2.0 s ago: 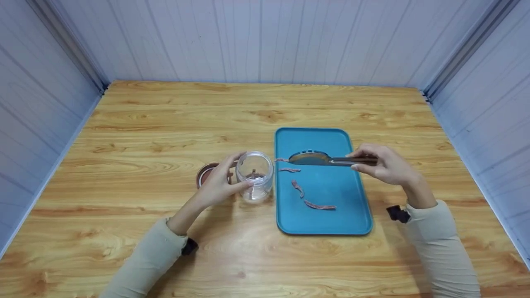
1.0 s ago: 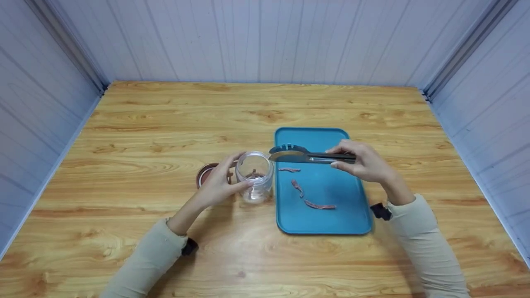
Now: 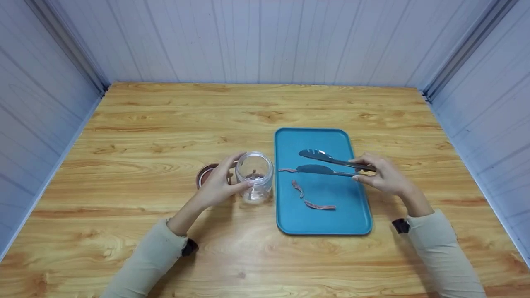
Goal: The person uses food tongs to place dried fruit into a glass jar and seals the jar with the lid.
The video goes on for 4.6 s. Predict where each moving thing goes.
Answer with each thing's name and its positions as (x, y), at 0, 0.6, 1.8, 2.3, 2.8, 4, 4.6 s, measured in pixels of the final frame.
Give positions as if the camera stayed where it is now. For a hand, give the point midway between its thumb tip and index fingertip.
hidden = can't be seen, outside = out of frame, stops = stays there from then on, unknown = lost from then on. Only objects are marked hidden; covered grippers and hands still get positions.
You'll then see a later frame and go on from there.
metal food tongs: (340, 167) (339, 171) (338, 175) (338, 173) (341, 163) (317, 162) (320, 160)
dried fruit strip: (289, 171) (289, 171) (288, 171) (288, 169) (291, 155) (268, 164) hidden
right hand: (348, 170) (344, 173) (342, 176) (344, 175) (350, 167) (331, 167) (335, 164)

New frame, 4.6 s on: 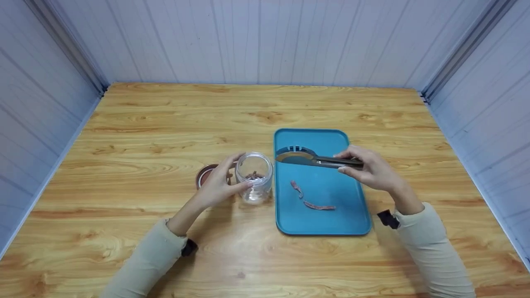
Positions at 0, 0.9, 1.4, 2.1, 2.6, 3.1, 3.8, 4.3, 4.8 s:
metal food tongs: (320, 161) (354, 185) (370, 202) (371, 206) (369, 206) (368, 203) (368, 184) (360, 168) (342, 157)
long dried fruit strip: (319, 207) (319, 207) (319, 207) (319, 207) (317, 208) (317, 202) (315, 181) (306, 166) (287, 158)
right hand: (334, 164) (365, 188) (380, 203) (383, 207) (381, 208) (380, 205) (380, 188) (373, 172) (356, 161)

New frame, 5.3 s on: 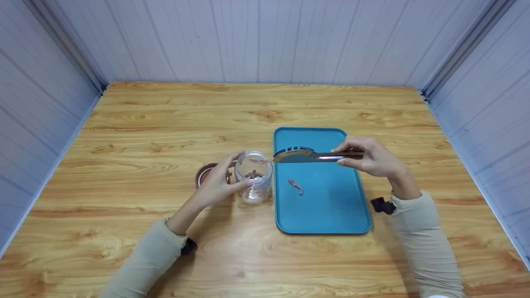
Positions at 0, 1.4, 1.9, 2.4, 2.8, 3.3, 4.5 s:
metal food tongs: (320, 156) (340, 175) (340, 188) (336, 189) (334, 191) (334, 192) (344, 171)
curled dried fruit strip: (296, 186) (296, 186) (296, 186) (296, 186) (292, 184) (290, 191) (297, 164)
right hand: (334, 158) (350, 177) (350, 190) (346, 192) (344, 194) (343, 194) (355, 176)

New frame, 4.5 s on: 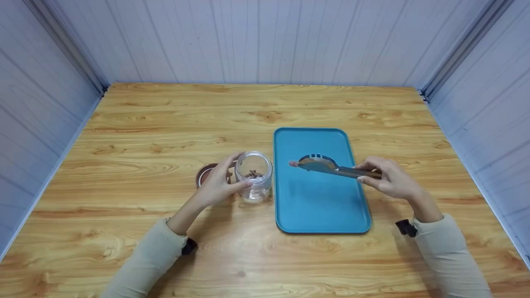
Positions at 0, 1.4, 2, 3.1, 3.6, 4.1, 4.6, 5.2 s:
metal food tongs: (343, 171) (299, 160) (318, 156) (363, 165) (384, 159) (398, 165) (404, 172) (402, 180)
curled dried fruit strip: (296, 164) (250, 161) hidden hidden hidden hidden hidden hidden
right hand: (354, 176) (312, 163) (329, 161) (370, 174) (387, 167) (400, 171) (408, 175) (402, 179)

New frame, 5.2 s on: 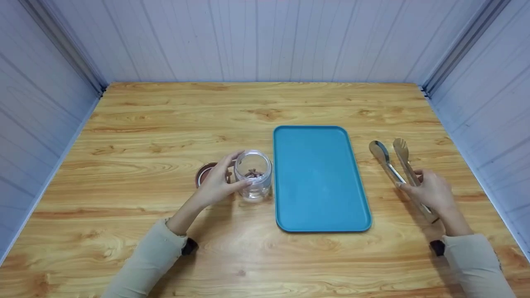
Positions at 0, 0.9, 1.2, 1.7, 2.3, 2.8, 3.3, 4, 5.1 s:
right hand: (403, 176) (400, 181) (401, 180) (406, 175) (403, 162) (377, 159) (351, 158) (314, 170) (276, 166)

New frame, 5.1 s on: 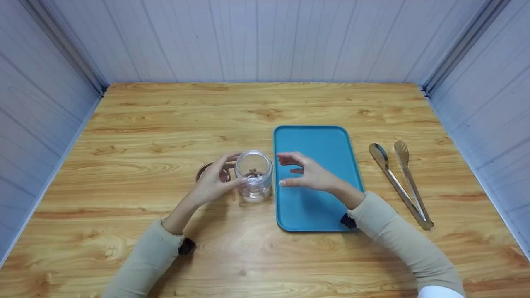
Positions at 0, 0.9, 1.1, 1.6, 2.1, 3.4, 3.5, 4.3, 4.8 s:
left hand: (242, 165) (241, 166) (241, 166) (242, 165) (238, 165) (205, 176) (206, 177) stops
right hand: (276, 166) (265, 171) (265, 172) (261, 173) (260, 173) (259, 172) stops

